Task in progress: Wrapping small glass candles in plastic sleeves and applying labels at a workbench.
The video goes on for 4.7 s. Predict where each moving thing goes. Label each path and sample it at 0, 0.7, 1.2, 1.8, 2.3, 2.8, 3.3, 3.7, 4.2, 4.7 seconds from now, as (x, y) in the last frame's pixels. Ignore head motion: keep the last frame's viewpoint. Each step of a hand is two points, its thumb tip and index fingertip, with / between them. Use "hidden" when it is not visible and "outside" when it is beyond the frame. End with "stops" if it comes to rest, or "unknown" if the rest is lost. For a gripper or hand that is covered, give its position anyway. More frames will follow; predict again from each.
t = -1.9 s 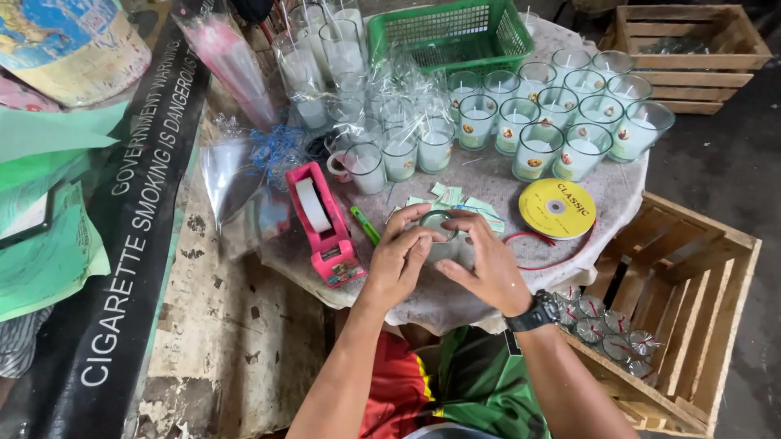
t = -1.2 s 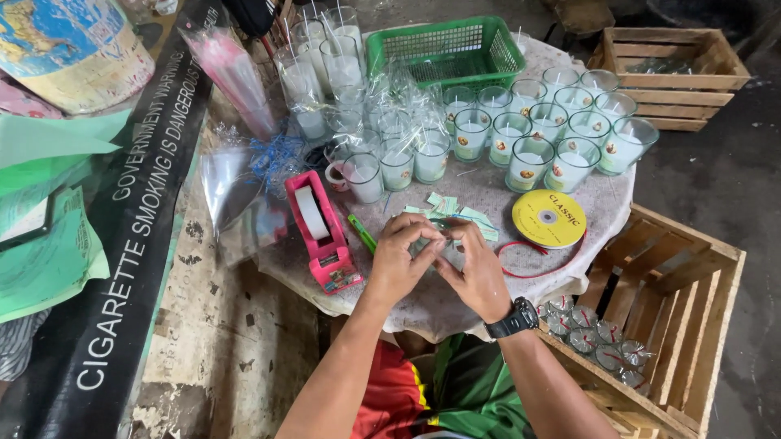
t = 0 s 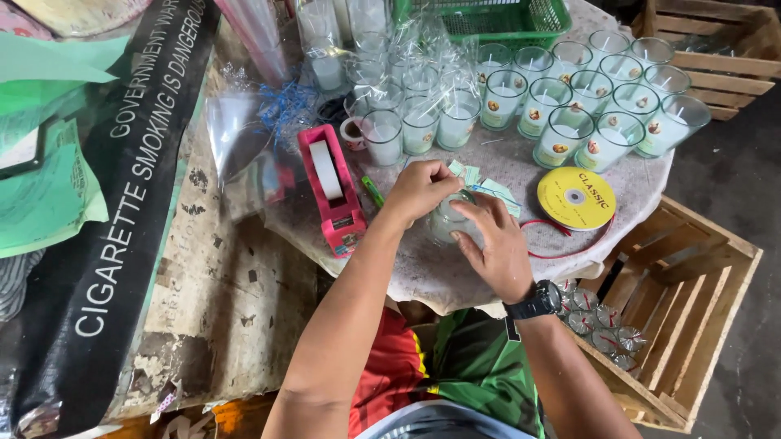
small glass candle: (450, 217) (459, 209) (452, 215) (448, 211) (451, 207) (452, 208) (496, 223) (497, 197) (517, 184) (511, 126)
left hand: (460, 185)/(455, 187) (495, 263)/(474, 222) (432, 194)/(425, 167) (417, 202)/(422, 171) (448, 209)/(434, 170) (484, 282)/(448, 226) (507, 277)/(469, 211) (532, 219)/(513, 131) (492, 119)/(464, 49) (530, 134)/(533, 108)
right hand: (455, 228)/(452, 201) (457, 238)/(455, 187) (454, 234)/(460, 189) (451, 232)/(459, 188) (448, 233)/(459, 192) (456, 241)/(460, 174) (497, 245)/(532, 203) (534, 219)/(510, 202) (568, 190)/(541, 172) (532, 210)/(522, 180)

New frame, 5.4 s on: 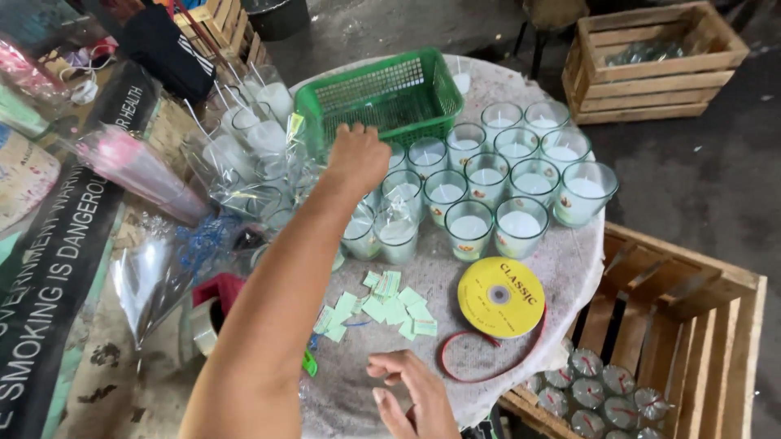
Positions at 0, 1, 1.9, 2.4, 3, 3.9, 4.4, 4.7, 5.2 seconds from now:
small glass candle: (390, 159) (367, 344) (355, 367) stops
clear plastic wrapping sheet: hidden hidden hidden hidden (137, 290) outside outside outside outside
left hand: (373, 157)/(375, 163) (325, 392)/(336, 381) (185, 326)/(181, 322) (195, 320)/(198, 318) (86, 276)/(94, 269) outside outside outside outside
right hand: (373, 386)/(369, 364) (351, 397)/(377, 335) (329, 416)/(360, 348) (326, 421)/(364, 352) (333, 416)/(365, 349) outside/(326, 425) outside outside (381, 432)/(369, 428)

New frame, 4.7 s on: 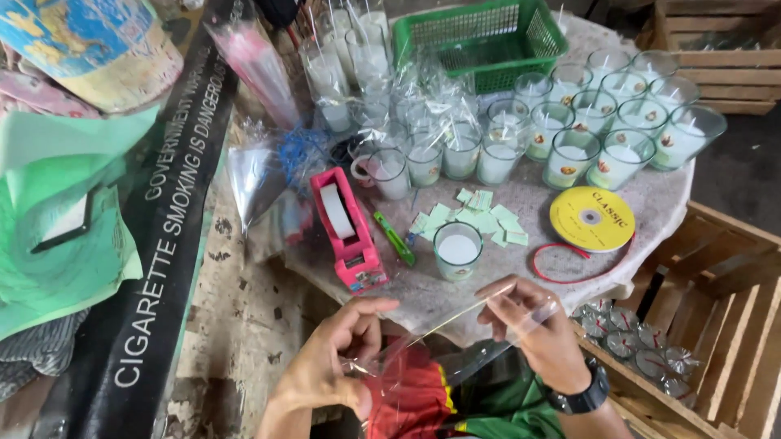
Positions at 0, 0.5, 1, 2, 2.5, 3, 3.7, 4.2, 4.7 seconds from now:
small glass candle: (458, 252) (458, 252) (458, 252) (466, 320) (469, 338) (465, 357) (467, 374) (462, 375) (454, 356)
clear plastic wrapping sheet: (439, 354) (441, 318) (418, 335) (413, 303) (406, 328) (415, 339) (455, 358) (450, 354) (447, 339)
left hand: (356, 405)/(395, 305) (340, 340)/(386, 294) (347, 319)/(365, 302) (330, 278)/(351, 272) (331, 324)/(341, 296) (323, 303)/(327, 282) (468, 393)/(461, 329) (336, 278)/(325, 264) (339, 254)/(346, 260)
right hand: (492, 303)/(481, 299) (508, 280)/(495, 278) (490, 283)/(471, 290) (499, 307)/(458, 291) (507, 350)/(463, 307) (478, 374)/(454, 319) (479, 391)/(459, 324) (472, 391)/(462, 327) (462, 380)/(448, 326)

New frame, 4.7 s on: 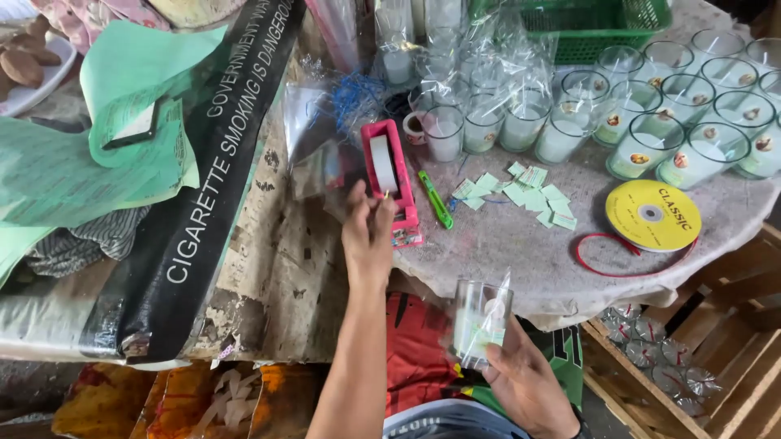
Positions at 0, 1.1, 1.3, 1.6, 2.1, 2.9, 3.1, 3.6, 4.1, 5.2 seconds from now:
small glass candle: (481, 322) (481, 336) (482, 348) (491, 358) (484, 361) (529, 345) (529, 336) (534, 347) (531, 349) (544, 359)
clear plastic wrapping sheet: (481, 302) (477, 322) (476, 332) (482, 338) (452, 328) (428, 342) (438, 329) (477, 308) (479, 294) (496, 316)
left hand: (385, 201)/(389, 210) (456, 325)/(456, 328) (498, 361)/(487, 348) (492, 366)/(508, 335) (510, 413)/(497, 335) (388, 314)/(393, 316) (355, 275)/(357, 282) (389, 254)/(387, 251) (421, 222)/(407, 205) (415, 271)/(411, 284)
right hand: (490, 343)/(482, 292) (492, 364)/(482, 289) (480, 374)/(472, 298) (489, 382)/(463, 321) (485, 392)/(454, 295) (531, 389)/(512, 301) (527, 378)/(528, 292) (596, 351)/(519, 303) (594, 342)/(505, 315) (607, 363)/(524, 318)

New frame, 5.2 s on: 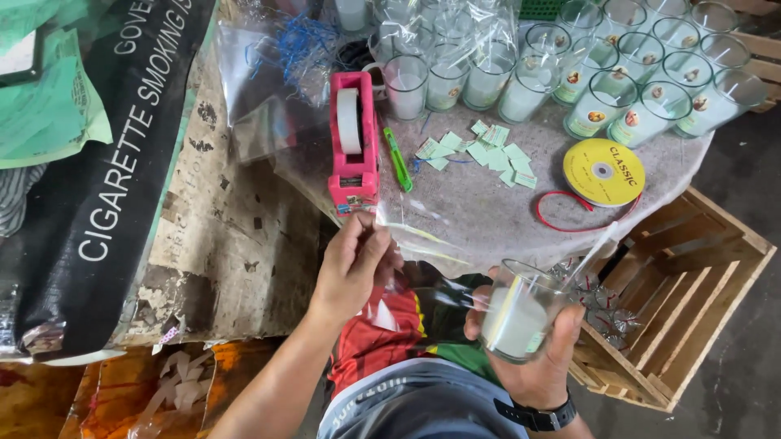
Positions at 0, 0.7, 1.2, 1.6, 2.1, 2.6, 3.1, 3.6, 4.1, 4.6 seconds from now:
small glass candle: (521, 313) (509, 314) (503, 310) (496, 304) (486, 297) (489, 299) (481, 303) (490, 288) (409, 213) (409, 216)
clear plastic wrapping sheet: (470, 274) (478, 274) (484, 260) (488, 258) (490, 266) (491, 262) (480, 265) (500, 255) (415, 191) (418, 192)
left hand: (385, 232)/(380, 247) (419, 203)/(401, 184) (441, 217)/(428, 195) (453, 229)/(443, 216) (470, 245)/(450, 236) (430, 265)/(445, 251) (466, 309)/(443, 311) (361, 220)/(368, 223) (344, 161)/(348, 166) (341, 202)/(335, 202)
right hand: (579, 312)/(496, 275) (567, 316)/(481, 281) (565, 311)/(476, 274) (551, 301)/(484, 276) (496, 302)/(468, 285) (493, 304)/(460, 291) (511, 301)/(477, 294) (499, 303)/(461, 259) (420, 216)/(397, 197) (422, 213)/(394, 203)

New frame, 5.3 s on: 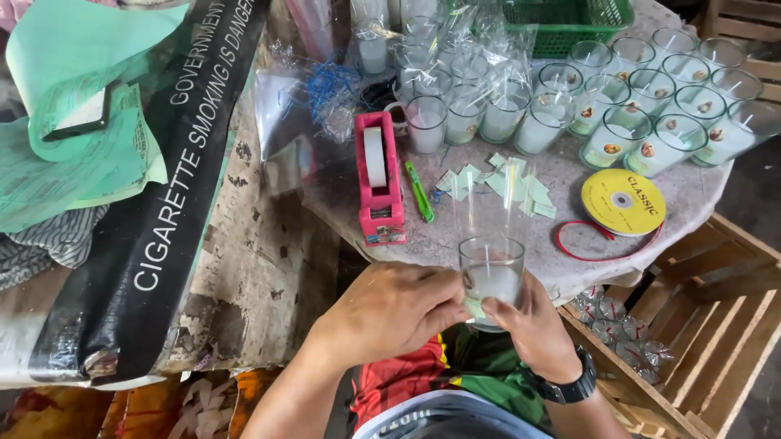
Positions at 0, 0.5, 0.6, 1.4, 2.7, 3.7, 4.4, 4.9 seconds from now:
small glass candle: (492, 283) (521, 305) (523, 302) (539, 291) (448, 244) (535, 263) (522, 228) (517, 221)
clear plastic wrapping sheet: (491, 244) (526, 258) (531, 254) (551, 256) (454, 222) (521, 240) (513, 233) (511, 231)
left hand: (469, 310)/(445, 304) (467, 278)/(434, 268) (463, 288)/(450, 250) (531, 384)/(498, 270) (379, 246)/(375, 255) (360, 251)/(358, 258) (492, 279)/(488, 279) (493, 241)/(494, 247)
right hand: (485, 301)/(469, 262) (551, 311)/(483, 272) (551, 306)/(478, 264) (561, 307)/(507, 246) (464, 251)/(433, 227) (571, 269)/(532, 253) (525, 248)/(523, 198) (516, 254)/(547, 193)

